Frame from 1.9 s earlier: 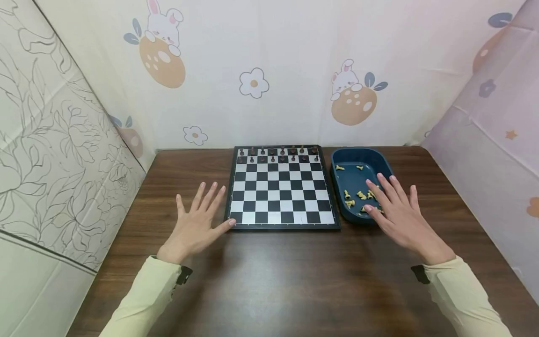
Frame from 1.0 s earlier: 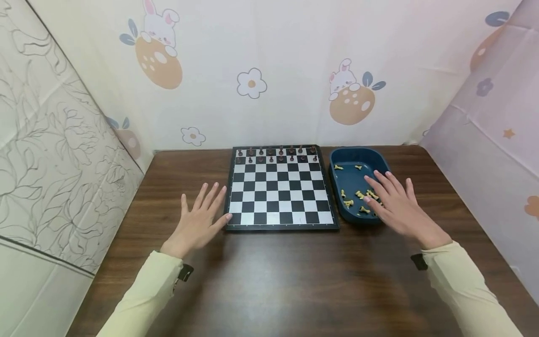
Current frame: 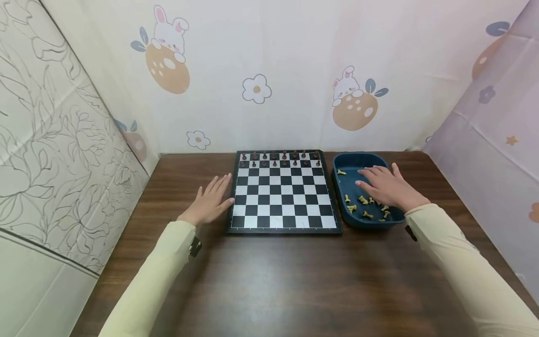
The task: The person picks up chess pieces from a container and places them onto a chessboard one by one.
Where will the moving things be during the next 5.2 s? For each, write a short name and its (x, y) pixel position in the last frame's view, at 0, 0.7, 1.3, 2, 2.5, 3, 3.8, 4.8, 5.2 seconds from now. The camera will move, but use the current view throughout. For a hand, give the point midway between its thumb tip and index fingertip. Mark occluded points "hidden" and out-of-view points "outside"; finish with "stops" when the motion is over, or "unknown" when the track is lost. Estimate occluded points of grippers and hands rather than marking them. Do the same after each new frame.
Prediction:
gold chess bishop: (347, 198) (347, 198) (347, 198) hidden hidden hidden (355, 191) (330, 198) (320, 206)
right hand: (366, 178) (367, 180) (362, 189) (358, 196) (357, 195) (358, 194) (363, 190) (338, 199) (328, 206)

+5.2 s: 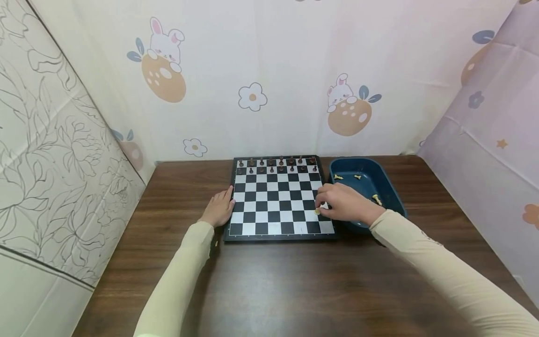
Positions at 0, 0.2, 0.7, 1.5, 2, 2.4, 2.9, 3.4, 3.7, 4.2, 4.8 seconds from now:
gold chess bishop: (318, 211) (317, 213) (311, 216) (307, 222) (302, 227) stops
right hand: (326, 211) (324, 213) (320, 217) (314, 222) (310, 227) (310, 227) (323, 210) (351, 197) (360, 197) (372, 203) (372, 207)

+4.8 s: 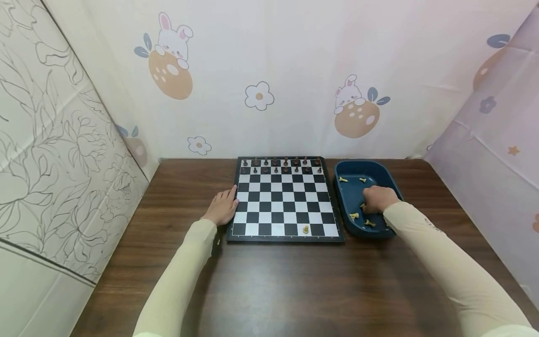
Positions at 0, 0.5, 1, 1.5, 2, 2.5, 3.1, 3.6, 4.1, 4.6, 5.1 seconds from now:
gold chess knight: (364, 207) (364, 206) (364, 205) hidden hidden hidden hidden hidden hidden hidden (317, 228)
right hand: (378, 211) (377, 208) (376, 206) (376, 206) (374, 201) (362, 201) (338, 217) (330, 227) (328, 227) (328, 227) (337, 213)

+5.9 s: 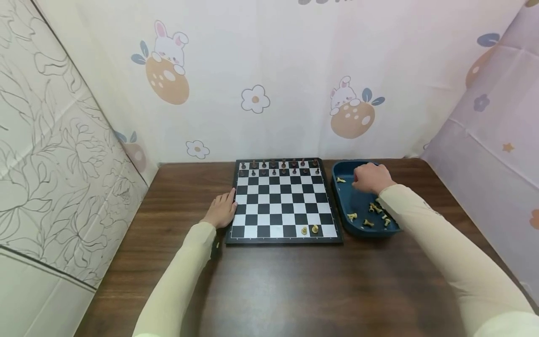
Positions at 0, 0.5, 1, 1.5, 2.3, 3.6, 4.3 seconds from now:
gold chess bishop: (341, 180) (341, 180) (341, 180) (340, 180) (343, 186) (332, 188) (291, 208)
right hand: (365, 186) (360, 181) (355, 181) (354, 185) (355, 185) (345, 189) (299, 209)

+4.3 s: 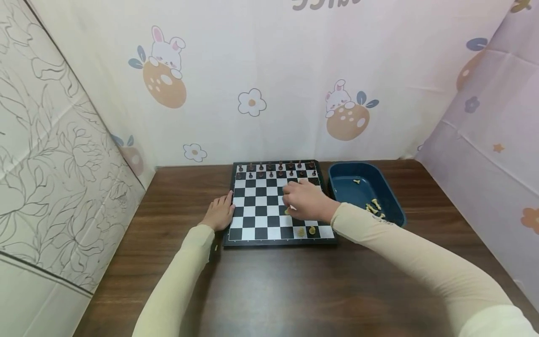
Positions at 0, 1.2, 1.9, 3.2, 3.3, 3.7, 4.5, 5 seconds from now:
gold chess bishop: (288, 211) hidden (260, 232) stops
right hand: (296, 211) (264, 228) (277, 219) (352, 199) (353, 202) (356, 213) stops

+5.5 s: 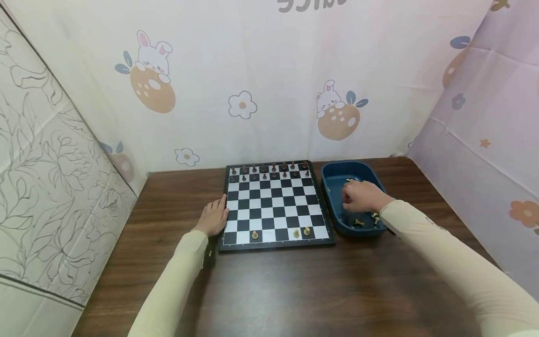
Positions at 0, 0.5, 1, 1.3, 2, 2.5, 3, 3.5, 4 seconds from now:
right hand: (354, 207) (344, 195) (313, 200) (291, 206) (255, 222) (248, 231) (249, 234) stops

